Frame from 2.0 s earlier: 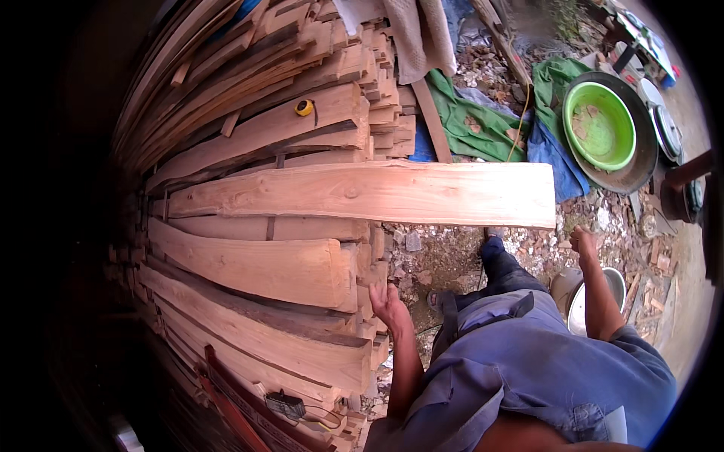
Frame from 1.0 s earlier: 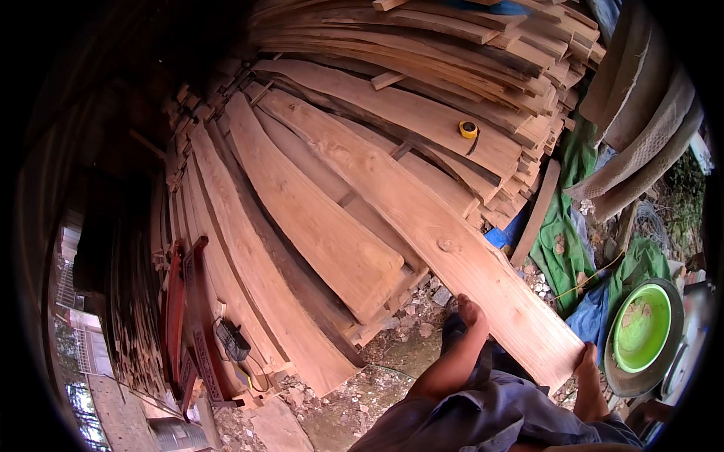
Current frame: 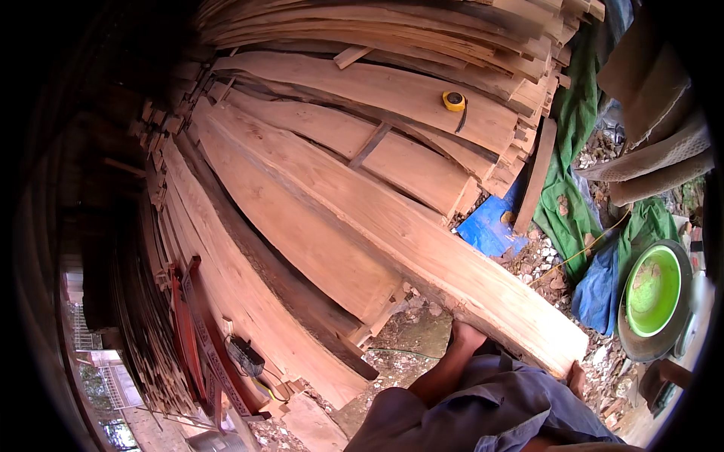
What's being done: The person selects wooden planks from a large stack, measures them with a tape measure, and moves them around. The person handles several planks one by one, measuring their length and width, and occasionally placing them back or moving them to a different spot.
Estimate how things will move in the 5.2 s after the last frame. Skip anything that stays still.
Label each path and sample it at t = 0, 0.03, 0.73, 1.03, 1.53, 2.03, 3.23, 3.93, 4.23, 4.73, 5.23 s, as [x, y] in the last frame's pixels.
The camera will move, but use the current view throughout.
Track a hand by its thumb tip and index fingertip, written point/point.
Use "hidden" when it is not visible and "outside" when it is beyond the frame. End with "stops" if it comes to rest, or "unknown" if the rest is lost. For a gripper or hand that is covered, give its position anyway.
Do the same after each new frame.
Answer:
long pale wooden plank: [407, 237] [407, 241] [448, 267] [467, 283] [466, 285] [456, 271] [452, 264] [415, 233] [399, 228] [398, 221] [375, 208]
left hand: [459, 302]/[480, 289] [458, 304]/[478, 292] [407, 275]/[411, 270] [416, 265]/[410, 264] [412, 261]/[406, 261] [417, 262]/[412, 264] [456, 285]/[446, 284] [501, 302]/[495, 298] [432, 285]/[419, 282] [337, 194]/[310, 204] [336, 191]/[310, 204]
right hand: [579, 358]/[572, 364] [579, 357]/[571, 362] [578, 363]/[565, 370] [577, 364]/[565, 365] [577, 356]/[565, 359] [580, 355]/[568, 365] [595, 363]/[586, 359] [561, 284]/[562, 278] [518, 259]/[517, 264] [521, 257]/[521, 265] [522, 256]/[522, 268]

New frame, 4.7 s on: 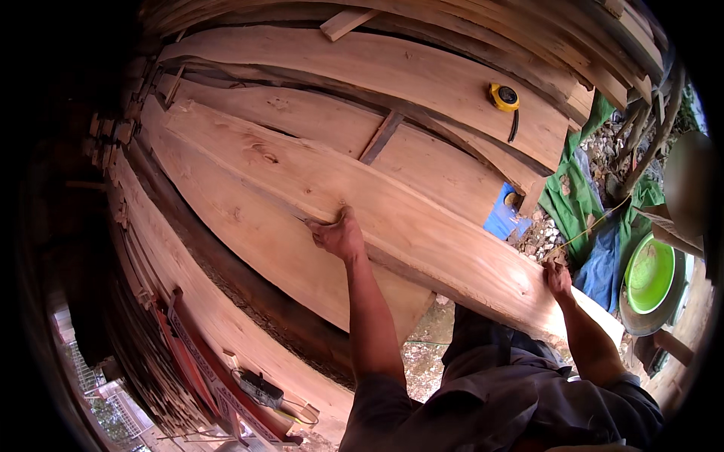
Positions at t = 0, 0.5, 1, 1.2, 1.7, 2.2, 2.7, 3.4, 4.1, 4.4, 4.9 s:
long pale wooden plank: [424, 237] [402, 232] [391, 220] [401, 223] [416, 232] [404, 212] [415, 224] [528, 311] [548, 332] [552, 325] [526, 315]
left hand: [345, 210]/[308, 223] [345, 208]/[310, 226] [339, 206]/[307, 227] [350, 215]/[316, 230] [460, 280]/[439, 281] [475, 283]/[465, 278] [469, 284]/[463, 276] [482, 312]/[475, 305] [548, 351]/[541, 346] [555, 344]/[552, 336] [548, 341]/[541, 329]
right hand: [548, 261]/[545, 266] [549, 261]/[546, 270] [546, 257]/[542, 266] [542, 255]/[536, 262] [551, 270]/[548, 277] [529, 256]/[530, 248] [517, 246]/[517, 256] [551, 286]/[541, 288] [587, 328]/[579, 331] [594, 316]/[587, 320] [580, 312]/[574, 316]

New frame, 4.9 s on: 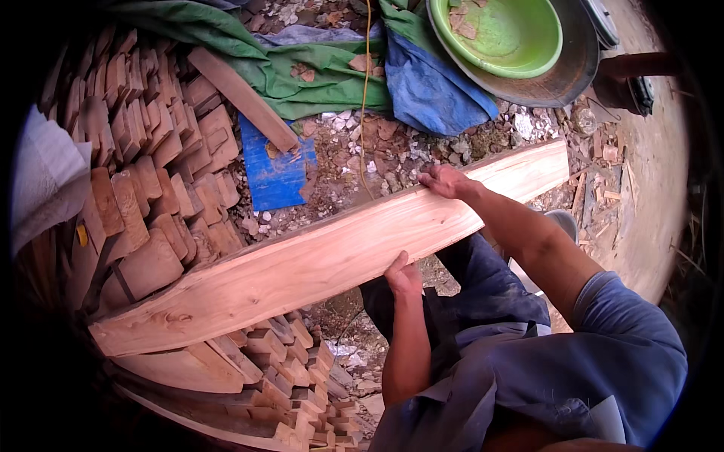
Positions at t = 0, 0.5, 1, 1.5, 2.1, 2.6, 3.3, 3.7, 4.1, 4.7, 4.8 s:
long pale wooden plank: [362, 243] [301, 247] [238, 262] [193, 289] [176, 312] stops
left hand: [405, 253]/[392, 240] [374, 248]/[368, 252] unknown
right hand: [420, 175]/[428, 180] [473, 155]/[480, 162] [396, 253]/[398, 248] [247, 281]/[244, 275] [99, 252]/[83, 246] [100, 253]/[88, 247] [100, 254]/[88, 248] [100, 252]/[89, 246] [95, 245]/[83, 243] [94, 241]/[82, 237] [94, 239]/[82, 236]

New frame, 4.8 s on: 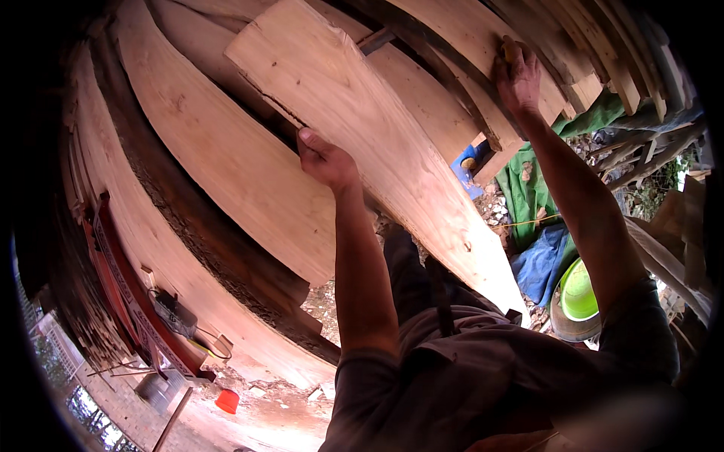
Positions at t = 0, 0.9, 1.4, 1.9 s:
yellow and black tape measure: [509, 50] [425, 222] [437, 107] [421, 93]
left hand: [303, 132]/[317, 129] [405, 221]/[401, 206] [340, 152]/[337, 142] [332, 147]/[332, 140]
right hand: [501, 59]/[506, 38] [420, 238]/[414, 214] [433, 114]/[414, 101] [418, 103]/[401, 90]

